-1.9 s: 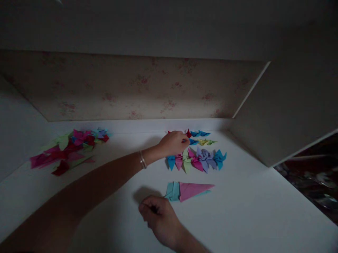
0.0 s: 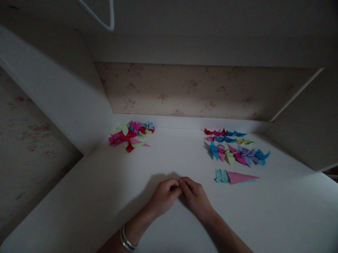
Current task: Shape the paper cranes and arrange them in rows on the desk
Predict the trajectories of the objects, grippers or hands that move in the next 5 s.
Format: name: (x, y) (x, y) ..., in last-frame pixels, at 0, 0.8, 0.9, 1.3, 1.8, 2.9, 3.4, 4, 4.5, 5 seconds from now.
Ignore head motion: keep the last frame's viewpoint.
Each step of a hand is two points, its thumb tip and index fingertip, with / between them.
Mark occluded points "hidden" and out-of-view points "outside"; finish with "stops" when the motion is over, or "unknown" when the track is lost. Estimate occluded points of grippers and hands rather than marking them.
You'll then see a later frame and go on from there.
light green paper airplane: (137, 145) (137, 145) (137, 145) (137, 145) (136, 142) (175, 163) stops
left hand: (182, 188)/(182, 194) (181, 183)/(181, 189) (180, 181)/(178, 188) (176, 177)/(176, 182) (176, 182)/(178, 184) (176, 171)/(176, 177) stops
right hand: (180, 180)/(177, 188) (180, 172)/(177, 179) (176, 163)/(172, 169) (143, 149)/(141, 145) (144, 144)/(144, 144) (176, 178)/(171, 178) (177, 177)/(170, 179) (177, 177)/(170, 180) (177, 178)/(170, 182) (178, 179)/(171, 185)

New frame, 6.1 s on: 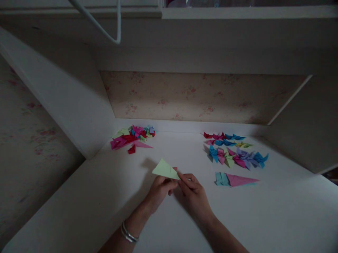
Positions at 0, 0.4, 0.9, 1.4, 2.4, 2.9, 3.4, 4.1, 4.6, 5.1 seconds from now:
light green paper airplane: (165, 170) (163, 172) (163, 170) (164, 170) (164, 167) (164, 168) (164, 167) (164, 166) (168, 170) (233, 173)
left hand: (178, 181)/(179, 171) (175, 174)/(178, 174) (173, 172)/(172, 188) (174, 173)/(170, 188) (175, 174)/(172, 186) (176, 173)/(174, 186) (176, 174)/(176, 183) (176, 173)/(175, 183) (179, 177)/(180, 183) (180, 180)/(182, 184)
right hand: (180, 180)/(175, 173) (179, 180)/(176, 174) (179, 180)/(175, 186) (178, 180)/(175, 188) (176, 181)/(172, 190) (177, 181)/(173, 190) (177, 181)/(174, 191) (177, 180)/(174, 191) (179, 179)/(175, 181) (247, 172)/(248, 179)

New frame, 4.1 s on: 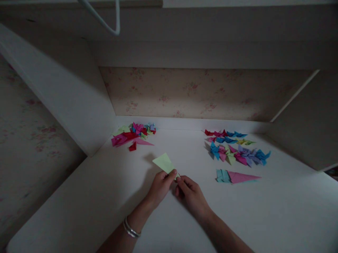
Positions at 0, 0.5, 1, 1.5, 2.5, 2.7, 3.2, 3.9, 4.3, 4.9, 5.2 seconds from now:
light green paper airplane: (165, 164) (169, 167) (233, 170) (244, 176) (242, 177) (242, 176) (242, 176) (245, 177) stops
left hand: (177, 170)/(176, 180) (180, 174)/(181, 180) (181, 177)/(184, 181) (181, 177)/(183, 182) (182, 177)/(183, 180) (182, 177)/(183, 180) (182, 178)/(183, 182) (177, 173)/(175, 181) stops
right hand: (178, 177)/(175, 188) (180, 177)/(176, 178) (249, 169)/(250, 177) (259, 173)/(262, 181) (254, 175)/(254, 177) (255, 175)/(254, 176) (245, 171)/(251, 180) (176, 174)/(176, 186) (177, 175)/(177, 187) stops

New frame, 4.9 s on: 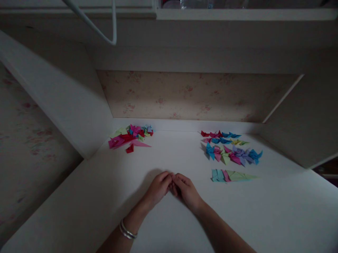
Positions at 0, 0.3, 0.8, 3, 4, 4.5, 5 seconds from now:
red origami boat: (126, 138) (126, 138) (126, 138) (150, 149) (176, 172) stops
left hand: (174, 175)/(172, 182) (174, 174)/(172, 183) (175, 174)/(172, 183) (151, 152)/(149, 152) (173, 175)/(174, 175) (170, 172)/(171, 172) (170, 171)/(171, 171)
right hand: (173, 175)/(173, 187) (173, 175)/(174, 188) (173, 175)/(174, 187) (174, 171)/(172, 174) unknown

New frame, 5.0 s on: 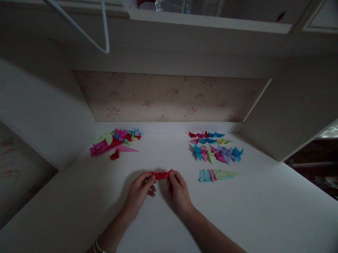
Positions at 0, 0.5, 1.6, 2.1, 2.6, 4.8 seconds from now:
red origami boat: (162, 175) (162, 175) (163, 174) (162, 176) (162, 176) (198, 145)
left hand: (155, 176)/(157, 176) (156, 177)/(157, 178) (156, 177)/(158, 178) (156, 177)/(158, 180) (155, 177)/(157, 181) (173, 152)/(174, 156)

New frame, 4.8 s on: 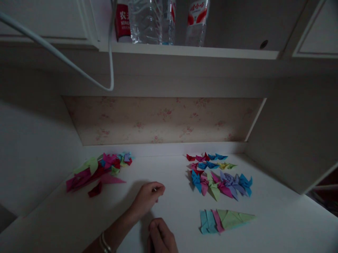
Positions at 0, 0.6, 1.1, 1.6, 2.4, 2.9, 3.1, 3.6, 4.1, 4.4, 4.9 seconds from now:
left hand: (165, 187)/(166, 192) (149, 227)/(152, 232) (150, 230)/(154, 237) (149, 231)/(153, 240) (149, 233)/(152, 241) (149, 233)/(152, 243) (149, 235)/(152, 243) (149, 236)/(150, 246) (148, 236)/(149, 247) (148, 237)/(152, 244) (148, 238)/(152, 243)
right hand: (153, 220)/(149, 234) (151, 228)/(149, 235) (151, 230)/(150, 236) unknown

